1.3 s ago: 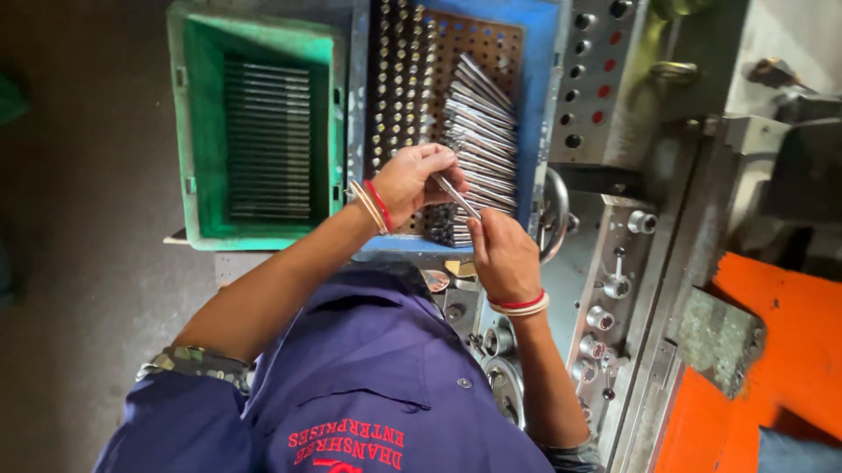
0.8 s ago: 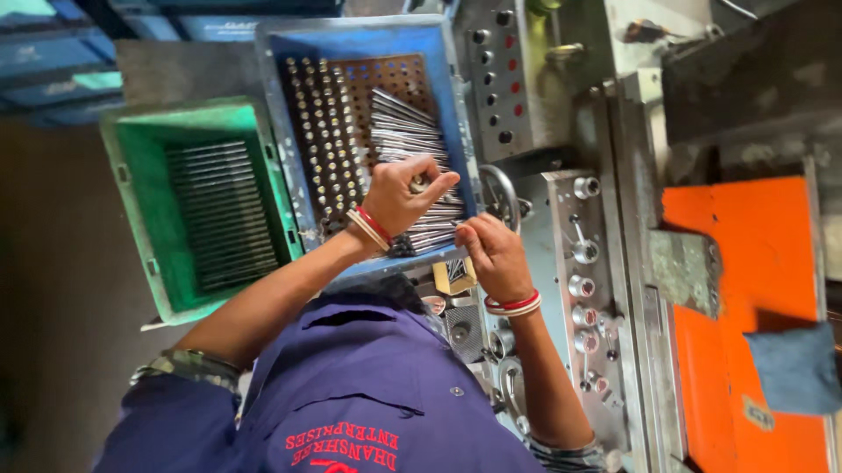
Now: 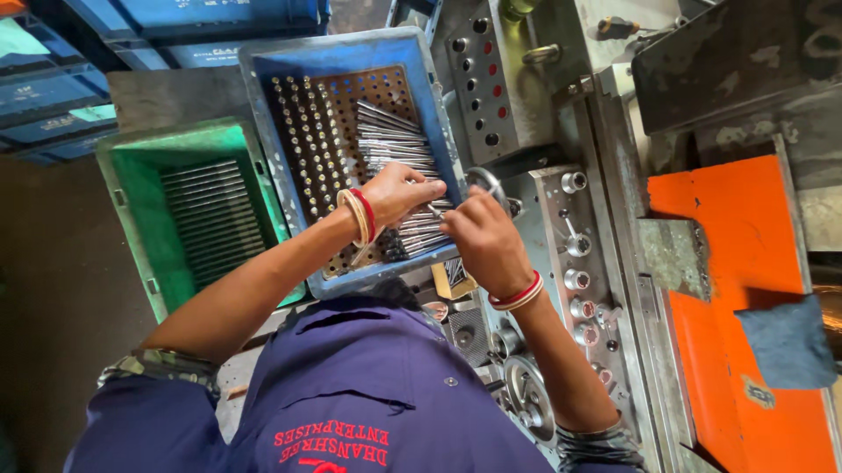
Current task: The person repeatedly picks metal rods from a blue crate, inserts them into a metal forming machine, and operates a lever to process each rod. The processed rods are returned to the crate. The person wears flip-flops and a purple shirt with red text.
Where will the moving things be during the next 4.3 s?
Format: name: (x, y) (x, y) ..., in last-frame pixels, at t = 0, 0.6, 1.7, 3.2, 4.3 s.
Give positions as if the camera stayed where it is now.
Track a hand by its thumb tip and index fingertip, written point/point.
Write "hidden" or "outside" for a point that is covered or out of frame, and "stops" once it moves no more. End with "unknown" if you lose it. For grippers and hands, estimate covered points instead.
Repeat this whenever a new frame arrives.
shiny metal rod: (437, 210) (418, 154) (779, 230) hidden hidden
left hand: (444, 184)/(431, 204) (430, 123)/(437, 121) outside (783, 347)/(778, 341) outside
right hand: (448, 226)/(450, 223) (505, 221)/(506, 250) outside outside outside

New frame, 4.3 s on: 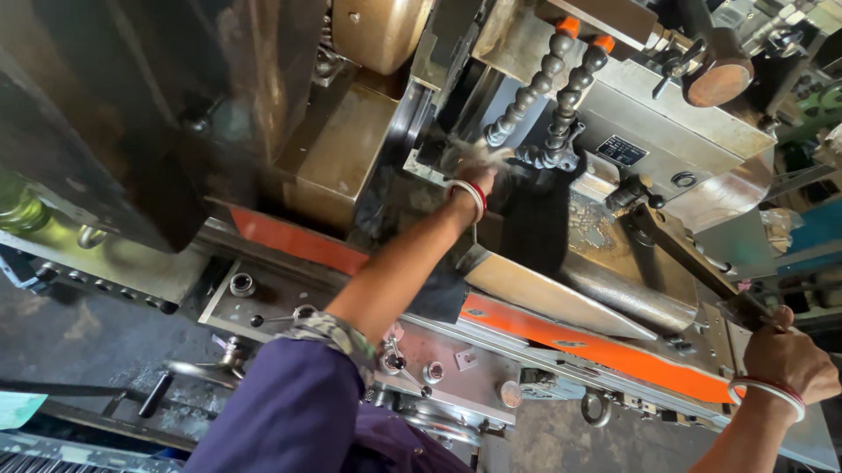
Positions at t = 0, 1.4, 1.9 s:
left hand: (503, 162)/(495, 171) (479, 137)/(481, 153) (482, 137)/(483, 156)
right hand: (785, 313)/(778, 349) (793, 330)/(788, 369) (795, 326)/(793, 368)

